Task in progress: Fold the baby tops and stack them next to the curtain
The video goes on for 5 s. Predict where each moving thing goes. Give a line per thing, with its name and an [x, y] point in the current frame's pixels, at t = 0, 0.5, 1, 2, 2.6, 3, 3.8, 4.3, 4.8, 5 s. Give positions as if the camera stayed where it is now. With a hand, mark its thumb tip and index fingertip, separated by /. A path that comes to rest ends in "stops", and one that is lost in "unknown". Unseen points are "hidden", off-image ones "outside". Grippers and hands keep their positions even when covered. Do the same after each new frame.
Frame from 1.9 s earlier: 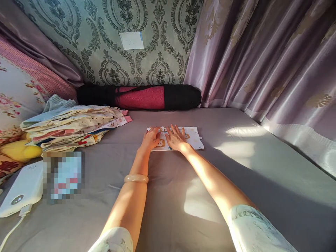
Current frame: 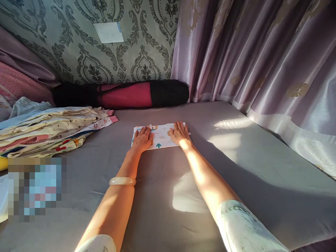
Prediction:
white lion-print baby top: [162, 136] [162, 136] [162, 136] [161, 136] [161, 127] [164, 118] [165, 134] [162, 134] stops
left hand: [152, 134]/[152, 129] [147, 132]/[147, 128] [147, 132]/[146, 128] [144, 129]/[145, 129] [139, 118]/[139, 117] [138, 115]/[141, 115] [143, 143]/[149, 142] [158, 132]/[157, 127] [156, 132]/[151, 127] [152, 131]/[147, 128]
right hand: [171, 129]/[174, 123] [175, 124]/[178, 121] [176, 127]/[176, 124] [180, 125]/[178, 124] [186, 116]/[182, 114] [189, 116]/[183, 114] [186, 133]/[183, 133] [162, 133]/[160, 127] [170, 129]/[169, 125] [174, 127]/[174, 124]

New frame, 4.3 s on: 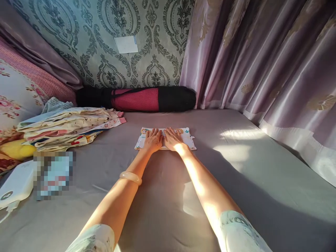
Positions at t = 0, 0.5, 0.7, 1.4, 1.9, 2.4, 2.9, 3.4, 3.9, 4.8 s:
left hand: [161, 137]/[161, 131] [159, 136]/[155, 131] [155, 135]/[151, 131] [150, 134]/[149, 129] [151, 133]/[148, 129] [151, 133]/[149, 129] [154, 135]/[153, 132] [160, 135]/[159, 131] [162, 137]/[161, 131] [149, 132]/[152, 128]
right hand: [165, 137]/[164, 131] [173, 134]/[173, 130] [178, 133]/[179, 130] [175, 131]/[178, 127] [177, 132]/[181, 128] [175, 131]/[178, 128] [171, 134]/[173, 131] [168, 134]/[169, 129] [168, 135]/[168, 130] [159, 134]/[161, 128]

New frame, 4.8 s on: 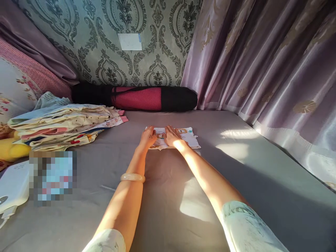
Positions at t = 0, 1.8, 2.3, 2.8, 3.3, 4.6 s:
left hand: [154, 131]/[157, 127] [139, 130]/[141, 125] [145, 130]/[149, 125] [153, 135]/[157, 130] [160, 135]/[162, 132] [162, 136]/[161, 131]
right hand: [164, 133]/[165, 128] [143, 137]/[144, 130] [156, 132]/[156, 127] [159, 134]/[160, 129] [170, 135]/[170, 130] [183, 131]/[184, 127]

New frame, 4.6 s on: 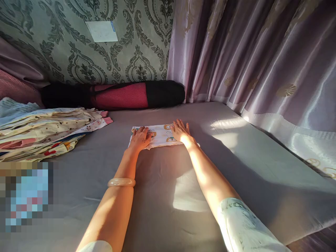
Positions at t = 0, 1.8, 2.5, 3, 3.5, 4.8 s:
white lion-print baby top: [161, 136] [157, 136] [166, 133] [225, 143] [260, 147] [257, 149]
left hand: [150, 134]/[150, 129] [139, 134]/[135, 134] unknown
right hand: [172, 126]/[173, 122] [179, 132]/[180, 127] [189, 130]/[190, 129] [246, 136]/[249, 134] [290, 141]/[289, 135] [260, 138]/[259, 136]

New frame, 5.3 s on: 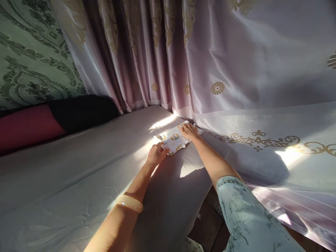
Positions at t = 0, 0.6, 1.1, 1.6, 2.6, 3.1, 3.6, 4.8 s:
white lion-print baby top: [175, 138] [163, 143] stops
pale pink patterned baby top: outside outside outside outside hidden outside outside [38, 172]
left hand: [167, 150]/[164, 144] [119, 166]/[117, 164] [72, 190]/[72, 187] [57, 191]/[61, 187] unknown
right hand: [181, 127]/[183, 125] [155, 144]/[153, 138] [157, 143]/[153, 139] [101, 167]/[101, 160] [69, 193]/[68, 183] [67, 194]/[68, 184] [67, 195]/[66, 185] [74, 157]/[73, 160]

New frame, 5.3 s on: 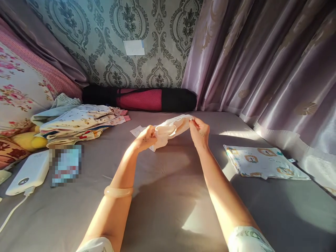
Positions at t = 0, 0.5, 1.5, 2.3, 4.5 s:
pale pink patterned baby top: [169, 130] [170, 130] [164, 149] [164, 148] [161, 105]
right hand: [190, 120]/[186, 117] [202, 118]/[197, 122] [184, 138]/[180, 134] [180, 136]/[190, 138] [200, 87]/[196, 90]

